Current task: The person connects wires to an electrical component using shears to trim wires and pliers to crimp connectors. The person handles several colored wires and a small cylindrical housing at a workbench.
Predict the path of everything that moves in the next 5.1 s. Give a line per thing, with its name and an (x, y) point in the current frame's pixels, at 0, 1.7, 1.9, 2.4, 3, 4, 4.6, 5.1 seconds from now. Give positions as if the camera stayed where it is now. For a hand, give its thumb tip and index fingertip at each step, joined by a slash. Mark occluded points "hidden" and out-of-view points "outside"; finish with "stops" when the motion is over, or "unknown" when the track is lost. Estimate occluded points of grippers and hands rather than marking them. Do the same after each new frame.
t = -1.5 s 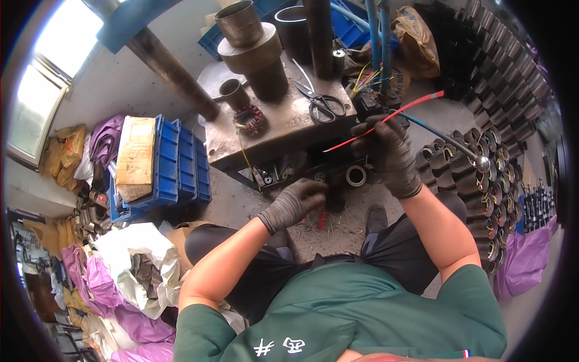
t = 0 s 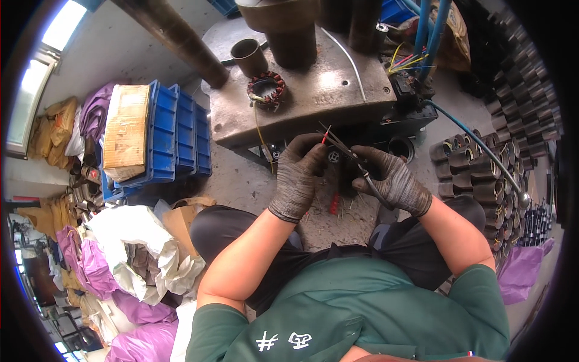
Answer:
red wire: (324, 139) (342, 148) (345, 147) (337, 195) (325, 185) (330, 135) (324, 132) (320, 130)
black-handled shears: (355, 160) (370, 170) (369, 176) (364, 174) (358, 132) (347, 77) stops
left hand: (324, 147)/(325, 140) (339, 153)/(345, 155) (340, 150)/(344, 150) (331, 143)/(330, 157) (310, 151)/(316, 158) (319, 151)/(310, 135) (282, 155)/(283, 135) (271, 104)/(277, 92)
right hand: (355, 187)/(353, 147) (372, 201)/(354, 169) (362, 200)/(355, 160) (368, 199)/(350, 167) (387, 133)/(350, 146) (329, 150)/(321, 144) (357, 121)/(350, 122) (327, 133)/(319, 115)

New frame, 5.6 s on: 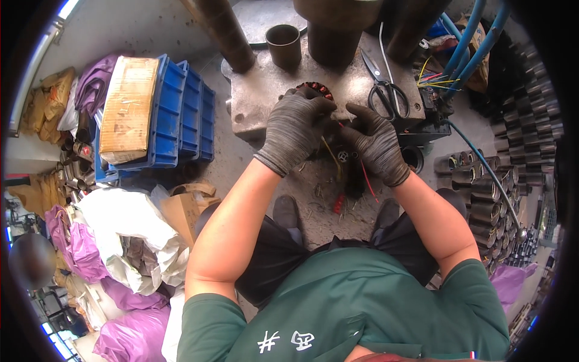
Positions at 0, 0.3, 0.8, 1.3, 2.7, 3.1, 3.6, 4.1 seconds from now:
red wire: (362, 163) (356, 157) (363, 161) (366, 163) (374, 160) (359, 147) (367, 168) (355, 127)
left hand: (326, 118)/(329, 105) (327, 112)/(333, 97) (340, 109)/(352, 96) (340, 115)/(343, 106) (341, 105)/(341, 102) (338, 106)/(339, 103) stops
right hand: (344, 133)/(343, 112) (346, 124)/(343, 112) (353, 119)/(345, 114) (351, 119)/(341, 114) (357, 110)/(350, 106) (355, 111)/(352, 102) (350, 107)/(354, 101) (351, 108)/(355, 103)

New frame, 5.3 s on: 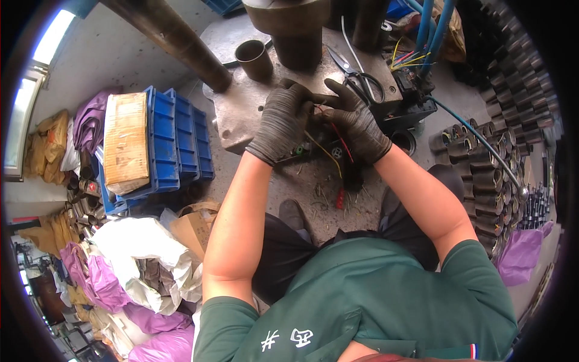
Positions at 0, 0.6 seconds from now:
red wire: (338, 134) (315, 146)
left hand: (304, 102)/(307, 98) (311, 110)/(325, 94)
right hand: (325, 109)/(325, 83) (315, 113)/(314, 78)

